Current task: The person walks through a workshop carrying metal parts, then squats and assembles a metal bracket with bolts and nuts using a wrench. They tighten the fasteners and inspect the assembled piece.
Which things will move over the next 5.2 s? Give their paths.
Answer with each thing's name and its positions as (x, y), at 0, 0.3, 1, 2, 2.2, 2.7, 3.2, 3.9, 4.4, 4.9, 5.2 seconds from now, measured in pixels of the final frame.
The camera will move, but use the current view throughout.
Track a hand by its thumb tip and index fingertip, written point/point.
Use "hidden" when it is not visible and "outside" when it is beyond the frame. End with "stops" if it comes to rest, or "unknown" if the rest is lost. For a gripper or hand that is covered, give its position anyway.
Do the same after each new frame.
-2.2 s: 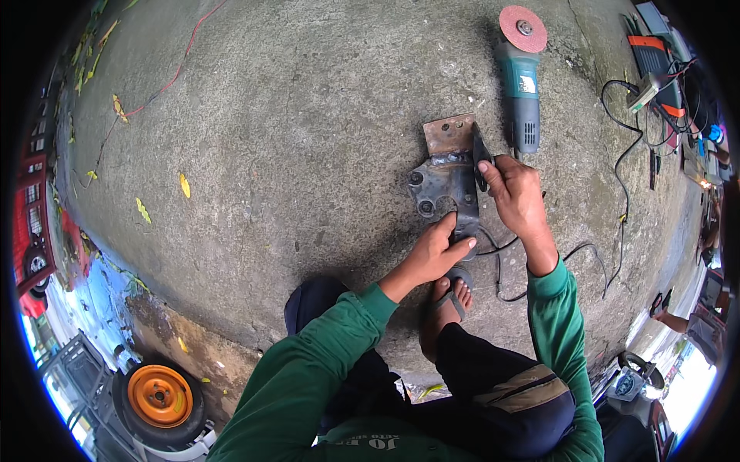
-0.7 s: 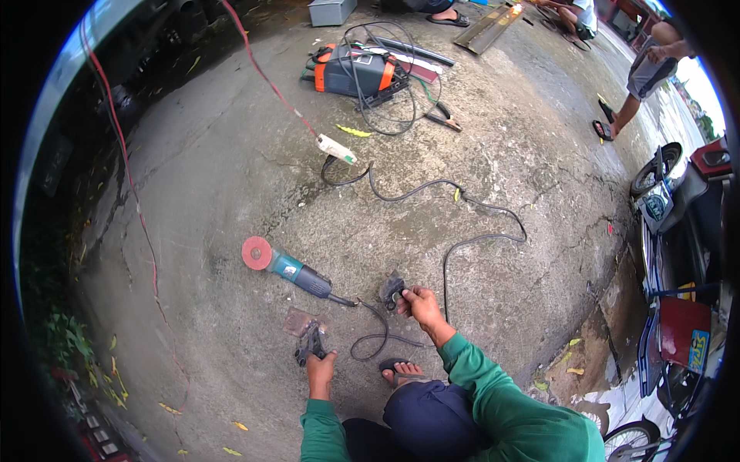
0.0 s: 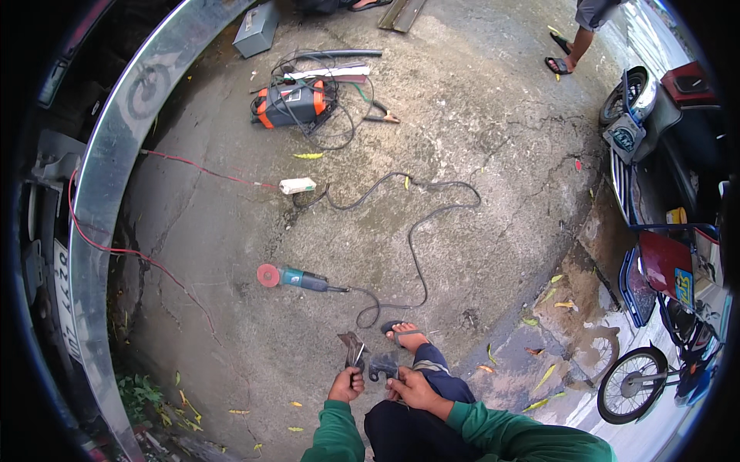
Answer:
large welded steel bracket with rusty flange: (353, 350) (362, 384) (369, 352) (503, 3) outside outside outside outside hidden hidden hidden
small dark notched metal plate: (383, 366) (429, 360) (579, 263) outside outside outside outside outside outside outside outside
left hand: (358, 368)/(354, 372) (368, 403)/(367, 405) (369, 379)/(370, 381) (509, 10)/(504, 13) outside outside outside outside outside unknown
right hand: (389, 382)/(393, 385) (432, 371)/(431, 373) (587, 266)/(587, 274) outside/(588, 1) outside outside outside outside outside outside outside

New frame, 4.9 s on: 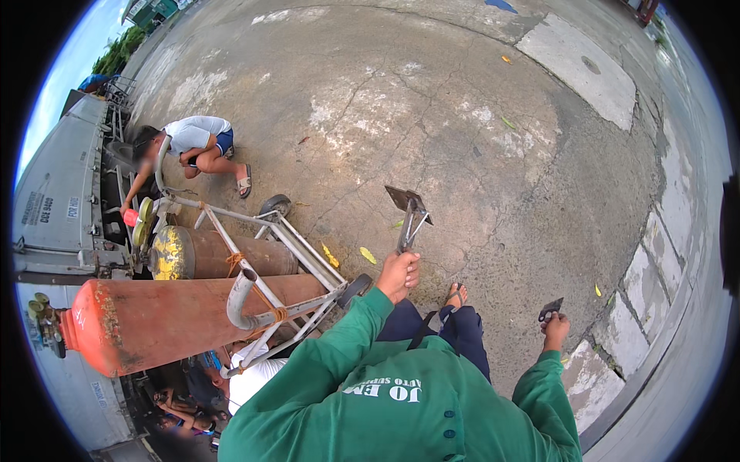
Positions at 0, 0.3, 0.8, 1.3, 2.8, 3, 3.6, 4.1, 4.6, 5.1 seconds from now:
large welded steel bracket with rusty flange: (409, 216) (383, 126) (334, 38) (276, 10) (202, 12) (189, 13) (177, 24) (166, 34) (171, 54) (163, 59)
small dark notched metal plate: (550, 310) (545, 166) (518, 133) (418, 11) outside outside (218, 4) (209, 10) (194, 20) (181, 30)
left hand: (418, 255)/(413, 256) (405, 156)/(400, 162) (337, 48)/(336, 49) (293, 9)/(289, 14) (205, 11)/(205, 11) (193, 11)/(194, 11) (179, 22)/(181, 21) (169, 32)/(170, 31) (173, 51)/(172, 52) (164, 57)/(164, 58)
right hand: (556, 312)/(553, 315) (554, 171)/(554, 177) (521, 127)/(523, 131) (421, 7)/(425, 9) outside outside (219, 3)/(220, 2) (209, 10)/(210, 9) (194, 19)/(194, 19) (181, 29)/(182, 28)

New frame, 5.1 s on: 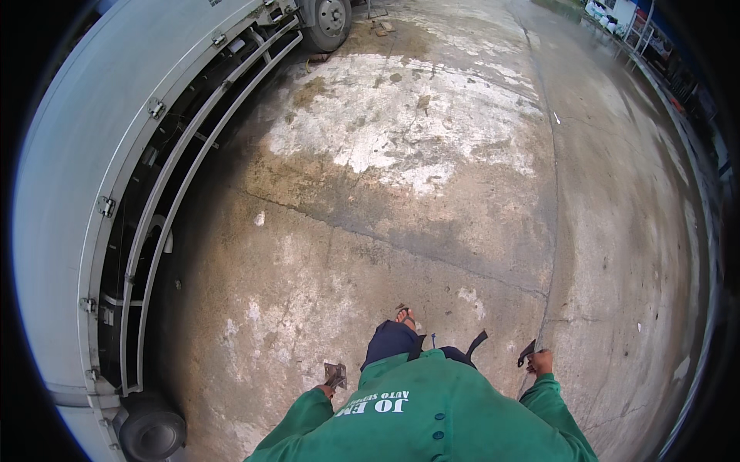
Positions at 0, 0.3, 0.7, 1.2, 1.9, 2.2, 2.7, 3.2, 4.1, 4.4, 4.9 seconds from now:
large welded steel bracket with rusty flange: (335, 377) (341, 205) (377, 162) (390, 60) (409, 23) (402, 9) outside outside outside outside outside
small dark notched metal plate: (526, 352) (525, 298) (517, 109) (501, 73) (478, 9) (471, 7) outside outside outside outside outside
left hand: (339, 387)/(335, 390) (343, 223)/(339, 231) (383, 164)/(379, 169) (391, 64)/(390, 65) (408, 23)/(408, 23) (404, 9)/(403, 10) outside outside outside outside outside
right hand: (528, 355)/(529, 358) (530, 288)/(529, 291) (526, 112)/(529, 112) (500, 72)/(502, 72) (480, 11)/(482, 11) (472, 7)/(472, 6) outside outside outside outside outside

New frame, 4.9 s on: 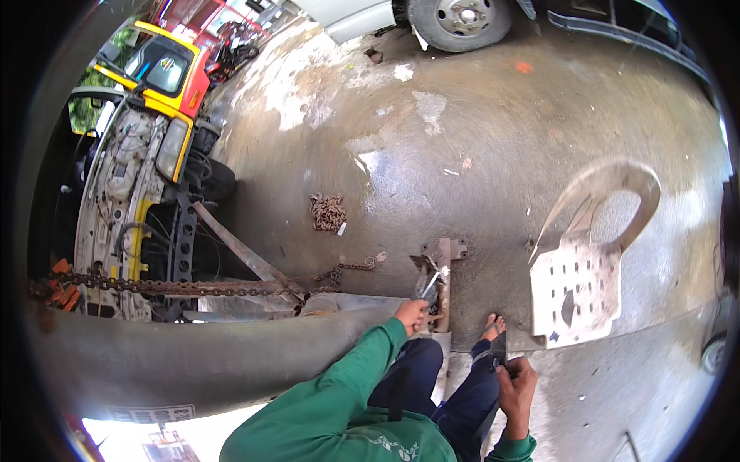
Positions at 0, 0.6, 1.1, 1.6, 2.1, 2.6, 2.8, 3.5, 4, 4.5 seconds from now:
large welded steel bracket with rusty flange: (430, 283) (388, 244) (384, 245) (337, 182) (282, 135) (271, 105) (272, 88) (285, 62) (301, 42) (334, 36)
small dark notched metal plate: (498, 350) (459, 173) (431, 82) (353, 56) (301, 67) (285, 71) (287, 59) (299, 37) (325, 34) (350, 34)
left hand: (426, 302)/(420, 308) (393, 260)/(391, 266) (380, 257)/(379, 264) (338, 183)/(341, 182) (284, 133)/(286, 133) (270, 103)/(272, 102) (272, 85)/(273, 85) (280, 62)/(278, 62) (296, 41)/(295, 42) (324, 40)/(324, 42)
right hand: (499, 368)/(507, 371) (479, 193)/(488, 192) (451, 88)/(456, 84) (366, 56)/(369, 53) (308, 69)/(312, 66) (290, 72)/(291, 74) (290, 61)/(291, 61) (299, 40)/(301, 39) (324, 37)/(325, 37) (349, 38)/(352, 38)

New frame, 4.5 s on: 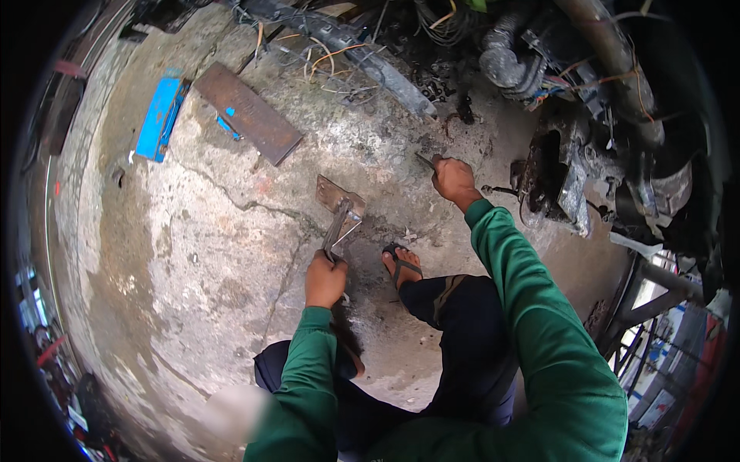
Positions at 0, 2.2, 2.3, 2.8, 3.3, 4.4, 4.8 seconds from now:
large welded steel bracket with rusty flange: (341, 213) (304, 204) (305, 202) (316, 191) (325, 183) (289, 188) (287, 183)
small dark notched metal plate: (425, 162) (414, 190) stops
silver cast engine mount with black end: hidden hidden hidden (442, 104) (448, 107) (365, 164) (339, 166)
left hand: (345, 259)/(335, 261) (306, 243)/(292, 233) (309, 242)/(295, 231) (320, 228)/(307, 219) (328, 219)/(315, 212) (299, 222)/(294, 216) (300, 232)/(290, 222)
right hand: (437, 174)/(438, 169) (461, 101)/(472, 101) (464, 99)/(475, 100) (435, 141)/(437, 138) (429, 129)/(429, 130) (357, 216)/(366, 207) (332, 225)/(339, 200)

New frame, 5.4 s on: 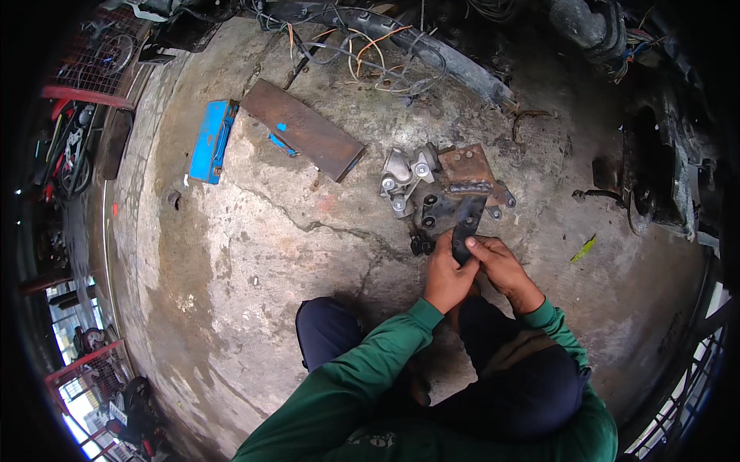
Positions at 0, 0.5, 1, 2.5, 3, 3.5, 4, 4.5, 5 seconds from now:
large welded steel bracket with rusty flange: (459, 196) (455, 206) (480, 204) (436, 213) (418, 194) (416, 194) (421, 196) (422, 198) (421, 192)
left hand: (473, 254)/(458, 231) (466, 267)/(446, 230) (393, 213)/(376, 203) (411, 214)/(410, 212) (400, 226)/(388, 179) stops
right hand: (467, 239)/(456, 250) (462, 245)/(453, 241) (483, 248)/(476, 243) (432, 164)/(443, 168) (404, 150)/(418, 157) (400, 157)/(417, 159) (509, 93)/(514, 86) (515, 98)/(521, 91) (452, 184)/(446, 170)

